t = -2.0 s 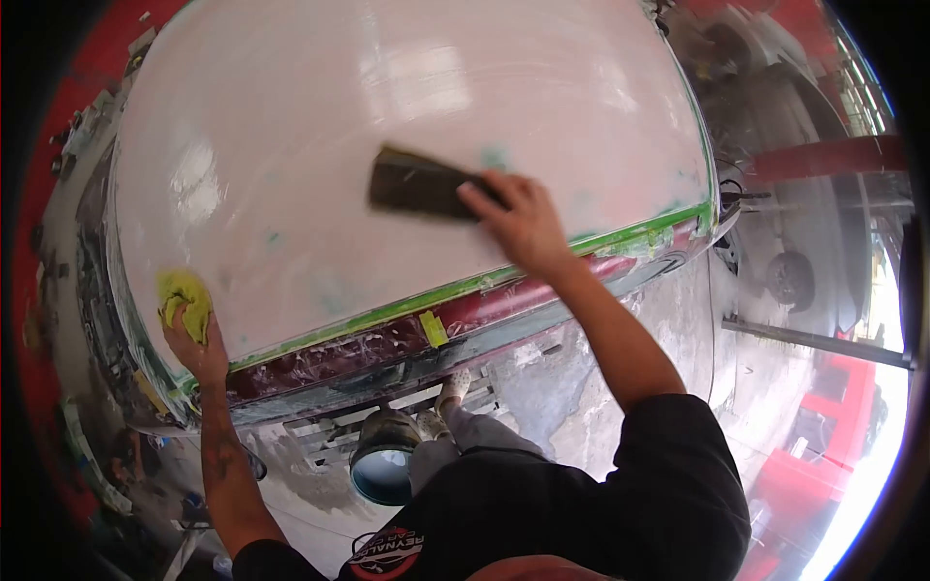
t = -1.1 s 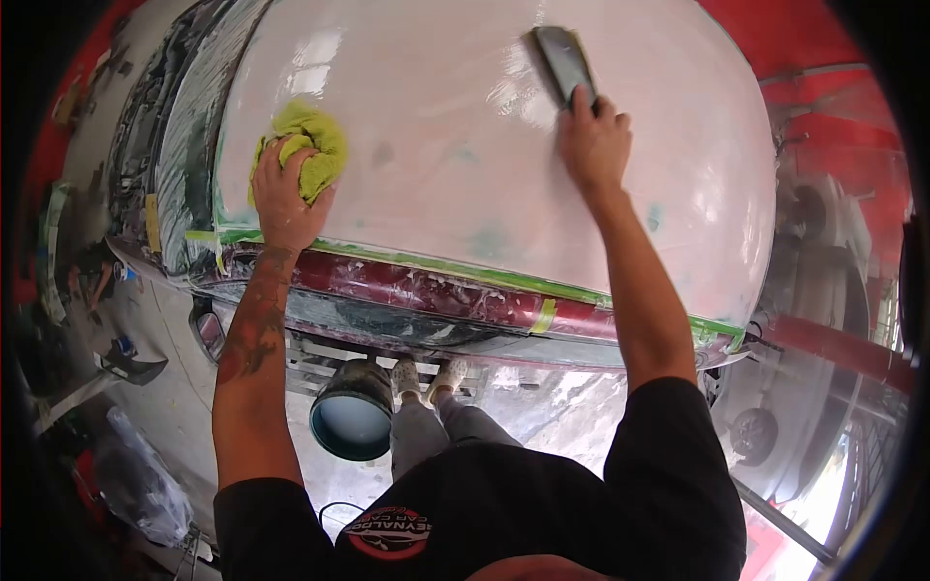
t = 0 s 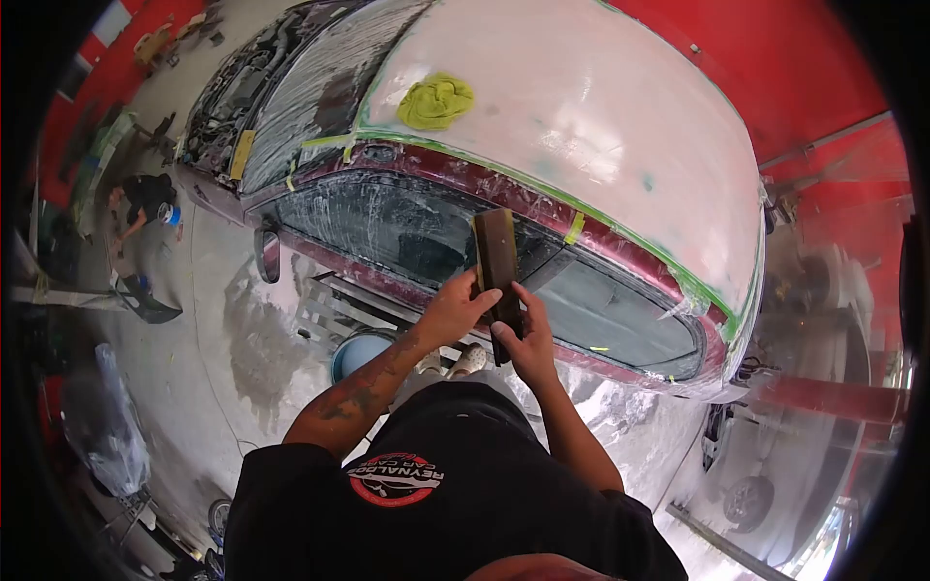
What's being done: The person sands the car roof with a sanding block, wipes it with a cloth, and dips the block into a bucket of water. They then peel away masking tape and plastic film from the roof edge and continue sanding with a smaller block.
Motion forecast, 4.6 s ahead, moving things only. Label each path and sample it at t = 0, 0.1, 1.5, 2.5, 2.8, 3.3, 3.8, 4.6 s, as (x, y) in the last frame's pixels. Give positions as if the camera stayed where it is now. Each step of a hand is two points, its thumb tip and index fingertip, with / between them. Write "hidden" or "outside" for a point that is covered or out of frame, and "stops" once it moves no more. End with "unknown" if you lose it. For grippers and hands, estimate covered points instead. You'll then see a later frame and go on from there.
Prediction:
long dark sanding block: (500, 283) (486, 282) (446, 356) hidden hidden hidden (429, 375) (429, 375)
dark sandpaper sheet: (496, 256) (481, 256) (384, 417) (396, 335) (403, 322) (406, 336) (383, 364) (365, 421)
left hand: (492, 292)/(498, 274) (478, 291)/(487, 276) (361, 423)/(362, 420) (379, 339)/(380, 332) (382, 325)/(387, 322) (376, 323)/(380, 332) (361, 381)/(365, 396) (341, 428)/(339, 418)
right hand: (492, 327)/(516, 282) (481, 325)/(504, 277) (441, 360)/(443, 358) (411, 334)/(409, 325) (419, 321)/(413, 307) (427, 338)/(419, 317) (406, 361)/(398, 340) (374, 429)/(344, 399)

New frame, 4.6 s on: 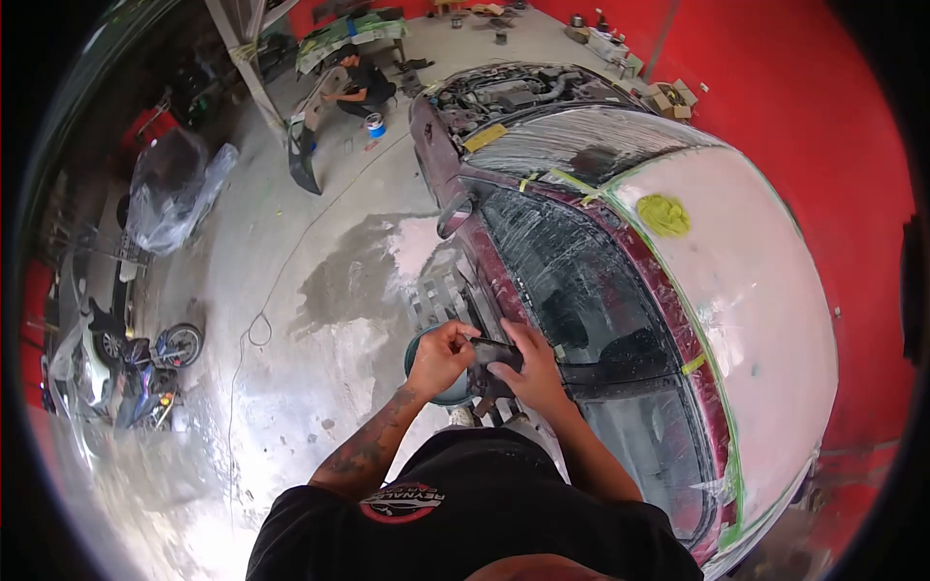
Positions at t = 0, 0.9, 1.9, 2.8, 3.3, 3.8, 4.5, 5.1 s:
yellow-green cloth: (663, 215) (663, 215) (663, 215) (663, 215) (663, 215) (663, 215) (664, 224) (439, 391)
dark sandpaper sheet: (494, 353) (486, 373) (480, 393) (375, 371) (483, 335) (568, 361) (597, 441) (453, 380)
left hand: (466, 345)/(472, 336) (472, 367)/(478, 348) (474, 377)/(466, 367) (364, 370)/(346, 343) (462, 346)/(459, 336) (564, 361)/(556, 356) (656, 235)/(653, 211) (447, 395)/(442, 386)
right hand: (495, 365)/(506, 321) (491, 378)/(494, 366) (493, 367)/(494, 367) (489, 351)/(501, 340) (489, 330)/(495, 323) (566, 359)/(563, 351) (601, 435)/(597, 429) (454, 378)/(454, 376)

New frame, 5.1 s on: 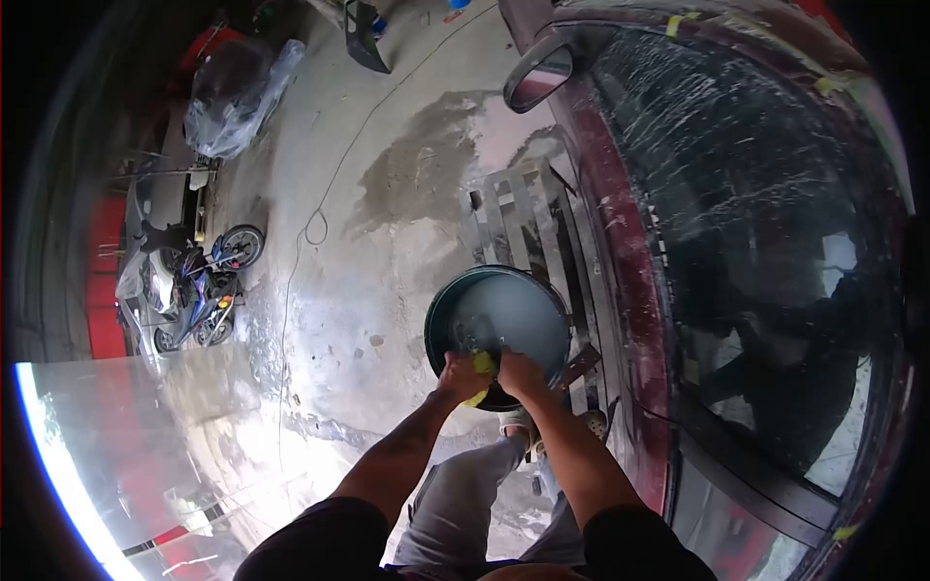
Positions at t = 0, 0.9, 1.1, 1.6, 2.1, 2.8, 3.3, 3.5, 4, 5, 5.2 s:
yellow-green cloth: (478, 373) (632, 377) hidden hidden (861, 113) (865, 162) (875, 185) (883, 186) (887, 186) hidden hidden
dark sandpaper sheet: (501, 366) (664, 454) (692, 547) outside hidden hidden hidden hidden hidden hidden hidden
left hand: (488, 385)/(486, 365) (631, 417)/(651, 344) unknown
right hand: (502, 365)/(504, 359) (661, 449)/(679, 435) (685, 545)/(699, 533) outside unknown

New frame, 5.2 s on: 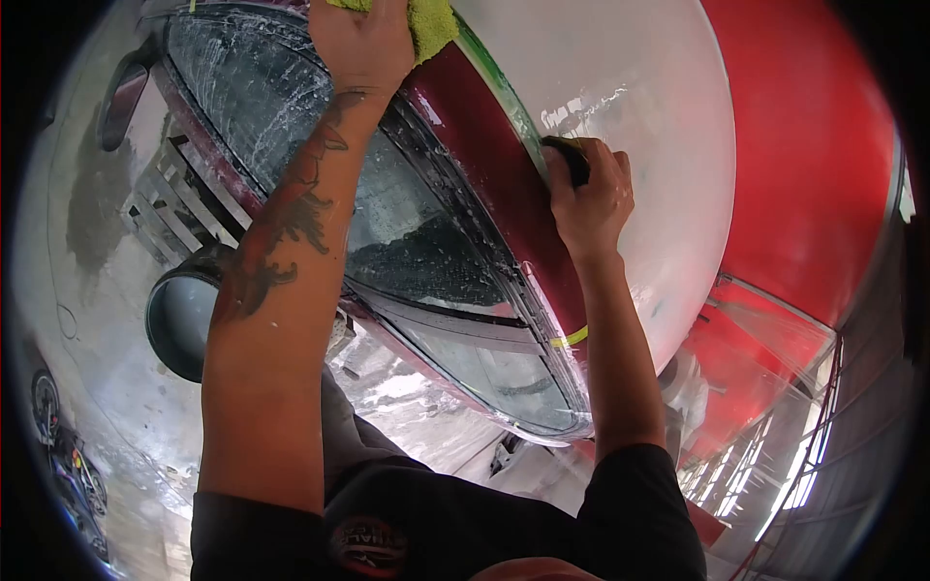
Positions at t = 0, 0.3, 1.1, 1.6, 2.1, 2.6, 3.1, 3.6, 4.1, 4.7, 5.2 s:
yellow-green cloth: (421, 23) (409, 23) outside outside (415, 21) (410, 39) (390, 39) (335, 15) (391, 51) (398, 55) (404, 59)
dark sandpaper sheet: (567, 160) (488, 28) outside outside (507, 47) (601, 255) (599, 254) (594, 237) (584, 206) (547, 111) (532, 79)
right hand: (546, 143)/(558, 136) (479, 31)/(497, 27) outside outside (492, 45)/(512, 46) (588, 243)/(597, 239) (586, 240)/(597, 240) (581, 224)/(593, 221) (571, 198)/(584, 195) (537, 113)/(547, 100) (514, 72)/(522, 60)

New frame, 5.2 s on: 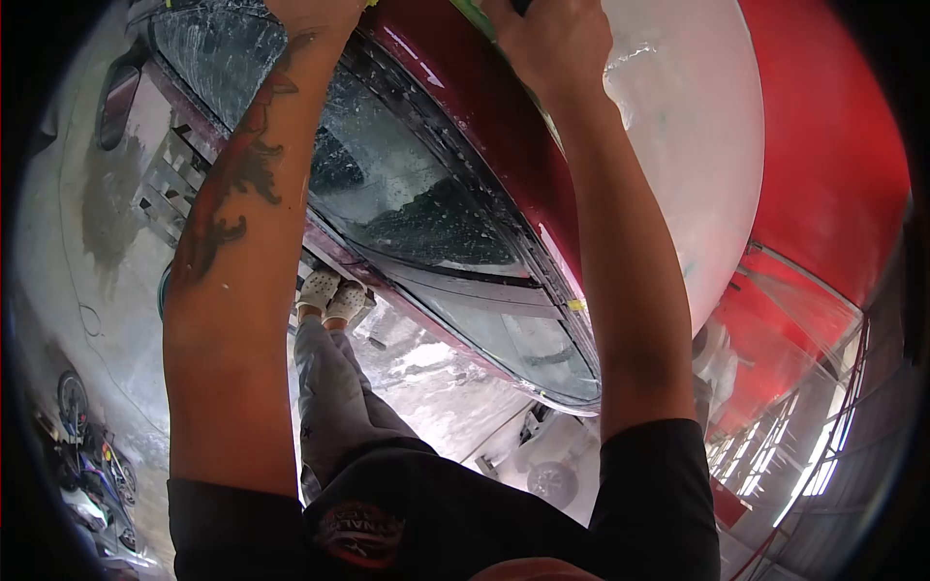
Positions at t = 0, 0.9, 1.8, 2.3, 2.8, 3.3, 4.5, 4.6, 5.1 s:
yellow-green cloth: (369, 3) hidden outside outside outside outside (465, 60) (594, 132) (646, 282)
dark sandpaper sheet: (516, 6) (616, 161) (568, 64) (550, 40) outside (579, 99) (680, 329) (669, 369) (542, 498)
left hand: outside outside outside outside outside outside (527, 23)/outside (579, 160)/(584, 127) (624, 291)/(659, 285)
right hand: outside (589, 163)/(608, 137) (530, 66)/(557, 47) (513, 47)/(545, 16) outside (550, 96)/(574, 81) (677, 312)/(675, 310) (674, 355)/(673, 350) (549, 492)/(547, 487)

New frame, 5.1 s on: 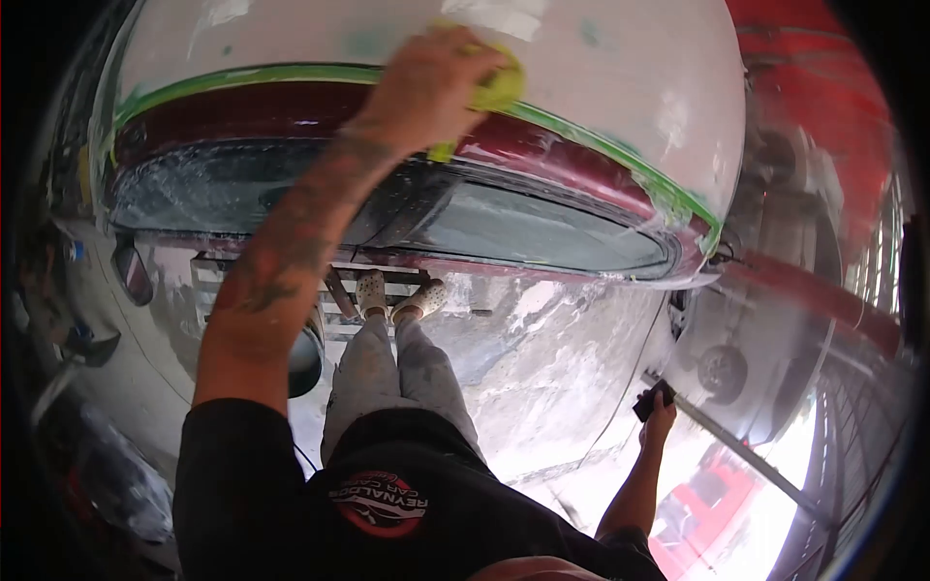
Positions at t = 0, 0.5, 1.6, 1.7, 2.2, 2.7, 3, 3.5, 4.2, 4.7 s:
yellow-green cloth: (488, 76) (646, 160) (299, 29) (288, 35) (281, 53) (285, 62) (284, 62) hidden hidden hidden
dark sandpaper sheet: (654, 399) (571, 411) (565, 115) (555, 110) (559, 115) (527, 101) (590, 128) (590, 123) (463, 76) (483, 80)
left hand: (480, 104)/(503, 64) (641, 171)/(656, 164) (338, 29)/(291, 8) (322, 35)/(285, 12) (309, 36)/(255, 14) stops
right hand: (658, 389)/(657, 384) (571, 400)/(570, 397) (558, 112)/(568, 107) (552, 108)/(560, 104) (549, 110)/(554, 104) (521, 98)/(524, 91) (578, 120)/(581, 111) (570, 119)/(575, 107) (470, 77)/(470, 64) (478, 80)/(478, 69)

